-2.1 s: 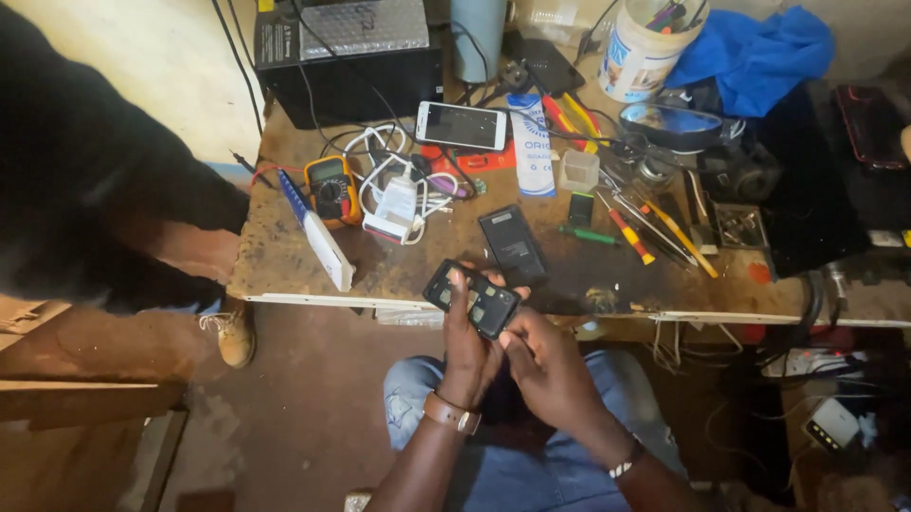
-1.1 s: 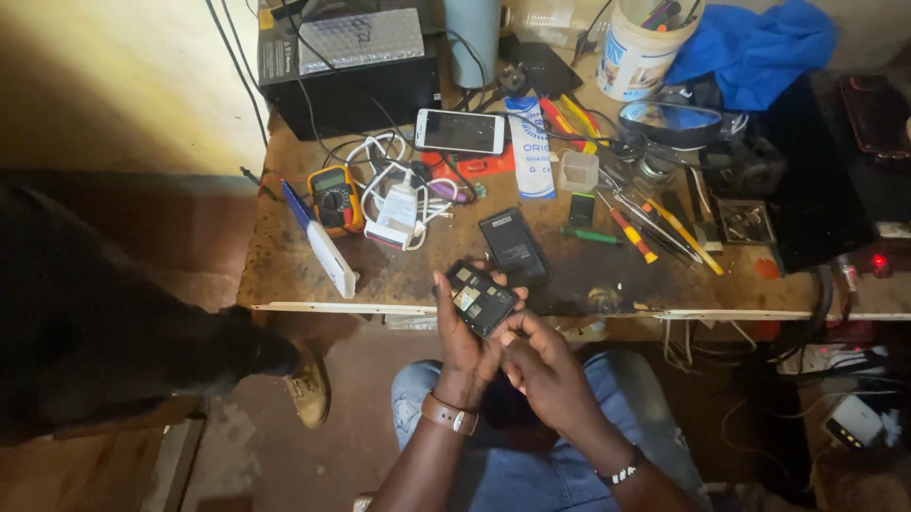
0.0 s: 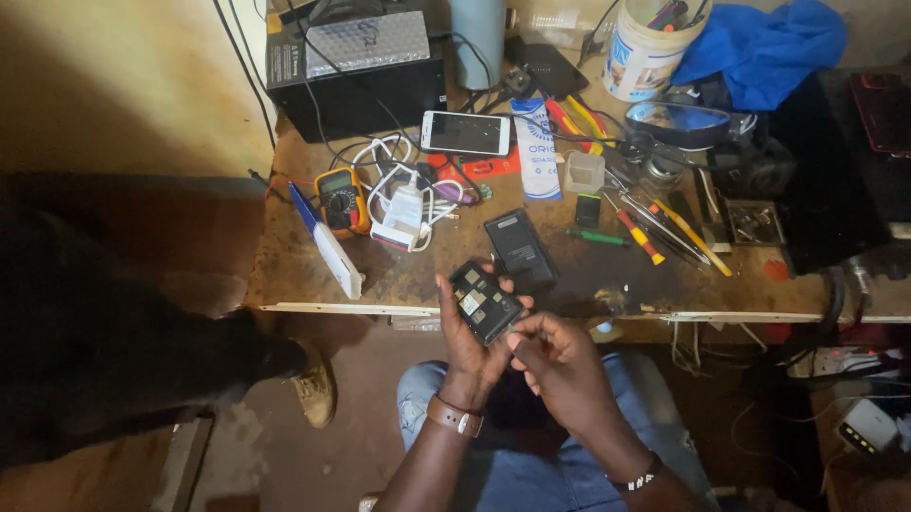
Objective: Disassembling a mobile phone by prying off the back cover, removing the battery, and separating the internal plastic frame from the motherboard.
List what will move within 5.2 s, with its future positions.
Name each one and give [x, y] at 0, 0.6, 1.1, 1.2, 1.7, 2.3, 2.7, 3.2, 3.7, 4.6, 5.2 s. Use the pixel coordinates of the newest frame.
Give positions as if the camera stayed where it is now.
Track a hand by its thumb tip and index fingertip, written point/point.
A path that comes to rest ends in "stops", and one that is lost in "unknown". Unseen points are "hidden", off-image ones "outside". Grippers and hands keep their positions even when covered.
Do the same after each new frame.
phone body with green motherboard: [483, 302] [486, 303] [487, 306] [488, 306] [484, 305] [483, 306] [486, 304] [489, 302] [504, 288] stops
black plastic inner phone frame: [481, 300] [484, 301] [486, 304] [487, 304] [482, 304] [481, 304] [483, 303] [486, 300] [495, 287] stops
left hand: [440, 276]/[490, 273] [444, 276]/[491, 274] [447, 278]/[492, 277] [447, 278]/[492, 276] [443, 280]/[497, 274] [443, 278]/[503, 270] [447, 277]/[510, 258] [496, 292]/[507, 252] [495, 282]/[484, 252] [503, 285]/[481, 234] [504, 290]/[489, 246]
right hand: [510, 337]/[510, 343] [509, 337]/[509, 344] [512, 338]/[519, 355] [513, 338]/[520, 353] [532, 344]/[522, 341] [527, 345]/[522, 342] [527, 347]/[523, 349] [538, 343]/[527, 333] [535, 338]/[530, 330] [533, 338]/[530, 334] [532, 341]/[527, 340]

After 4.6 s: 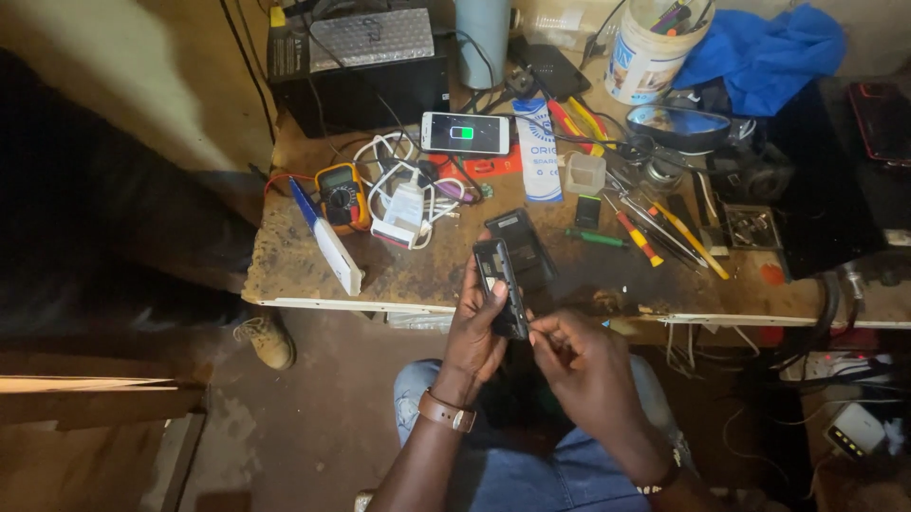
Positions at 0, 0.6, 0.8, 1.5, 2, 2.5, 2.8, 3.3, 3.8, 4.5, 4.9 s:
phone body with green motherboard: [507, 290] [510, 294] [512, 295] [516, 297] [515, 303] [516, 303] [515, 301] [514, 302] [517, 298] [526, 304] [525, 300]
black plastic inner phone frame: [498, 289] [501, 293] [504, 293] [507, 296] [508, 302] [507, 301] [506, 300] [507, 301] [508, 295] stops
small metal pry blade: [530, 329] hidden hidden hidden hidden hidden hidden hidden hidden [534, 326] [547, 314]
left hand: [506, 285]/[484, 233] [506, 289]/[491, 245] [510, 290]/[497, 240] [514, 291]/[497, 238] [511, 298]/[510, 242] [513, 297]/[505, 238] [512, 295]/[503, 238] [512, 296]/[508, 240] [520, 294]/[502, 243] [518, 298]/[510, 252] [530, 304]/[510, 248]
right hand: [535, 338]/[532, 334] [534, 341]/[529, 339] [539, 341]/[533, 340] [539, 333]/[534, 329] [534, 334]/[526, 328] [535, 336]/[530, 335] [535, 338]/[532, 333] [533, 333]/[528, 335] [542, 333]/[542, 335] [541, 326]/[535, 327] [551, 320]/[549, 324]

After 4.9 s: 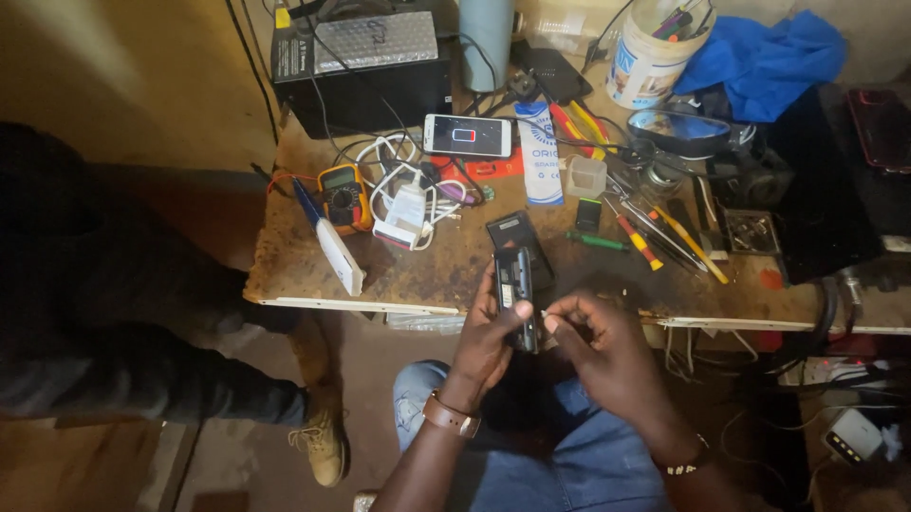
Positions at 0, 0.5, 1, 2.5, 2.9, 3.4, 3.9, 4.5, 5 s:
phone body with green motherboard: [524, 300] [520, 300] [516, 297] [542, 288] [575, 263] [585, 269] [585, 259] [587, 282] [613, 323]
black plastic inner phone frame: [514, 299] [510, 297] [506, 295] [492, 299] [473, 293] [463, 274] [466, 264] [467, 244] [467, 244]
left hand: [528, 304]/[509, 249] [534, 306]/[503, 249] [527, 303]/[506, 255] [475, 302]/[495, 295] [460, 286]/[489, 255] [471, 246]/[465, 243] [484, 242]/[456, 226] [565, 282]/[547, 252] [608, 331]/[611, 316]
right hand: [550, 320]/[547, 324] [543, 330]/[542, 330] [529, 328]/[512, 319] [570, 310]/[576, 338] [614, 279]/[598, 302] [626, 281]/[619, 304] [628, 262]/[626, 296] [617, 275]/[625, 305] [623, 274]/[638, 295]

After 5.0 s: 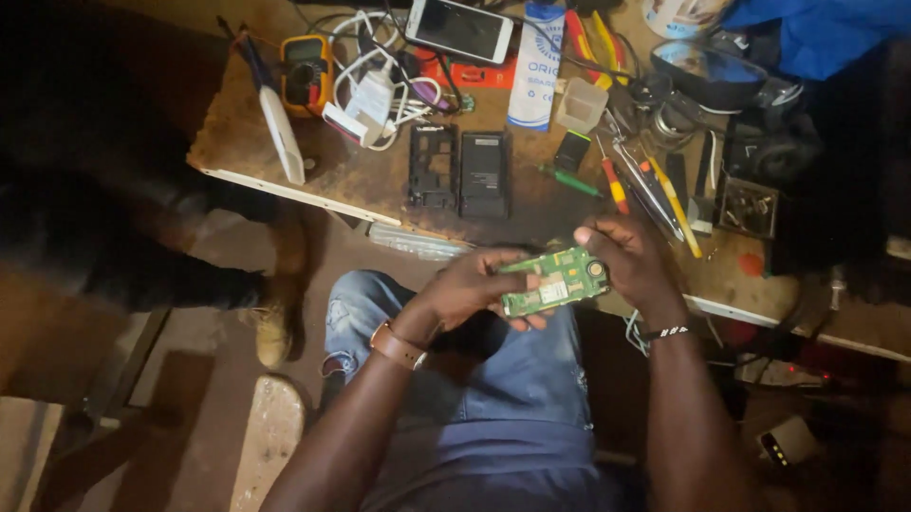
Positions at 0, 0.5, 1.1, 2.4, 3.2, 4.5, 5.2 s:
phone body with green motherboard: [552, 280] [516, 264] [468, 176] [460, 177] [452, 170] [480, 204] [468, 196]
black tweezers: hidden hidden hidden hidden hidden [560, 187] [577, 214]
left hand: [540, 286]/[553, 272] [512, 280]/[528, 233] [448, 193]/[471, 140] [421, 187]/[462, 138] [404, 163]/[462, 138] [448, 184]/[510, 178] [437, 179]/[495, 170]
right hand: [579, 230]/[589, 257] [604, 223]/[569, 216] [571, 218]/[552, 200] [570, 210]/[557, 200] [666, 234]/[658, 220] [569, 191]/[567, 172] [579, 209]/[566, 208]

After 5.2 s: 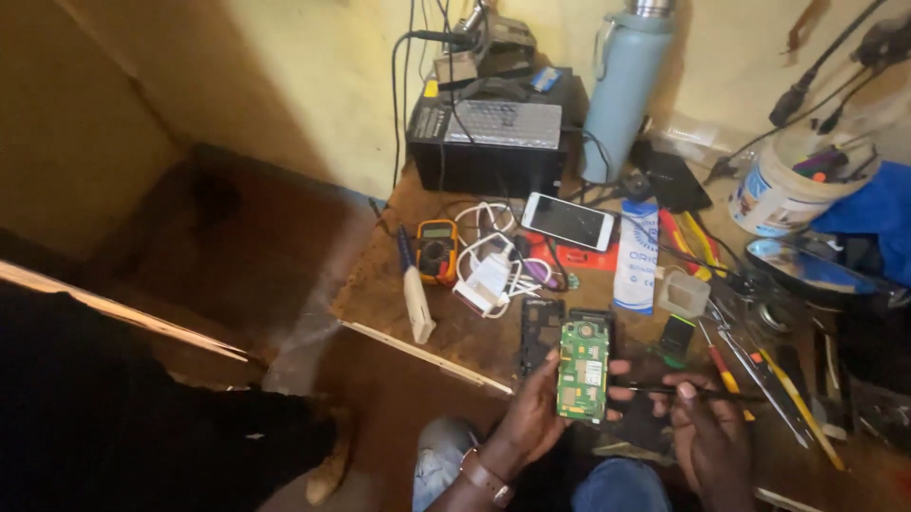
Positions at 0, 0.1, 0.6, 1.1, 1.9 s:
black tweezers: [683, 393] [683, 392] [675, 395] [665, 384] [636, 384]
right hand: [687, 388]/[670, 384] [691, 386]/[672, 384] [687, 381]/[666, 390] [655, 383]/[668, 378] [620, 379]/[617, 407]

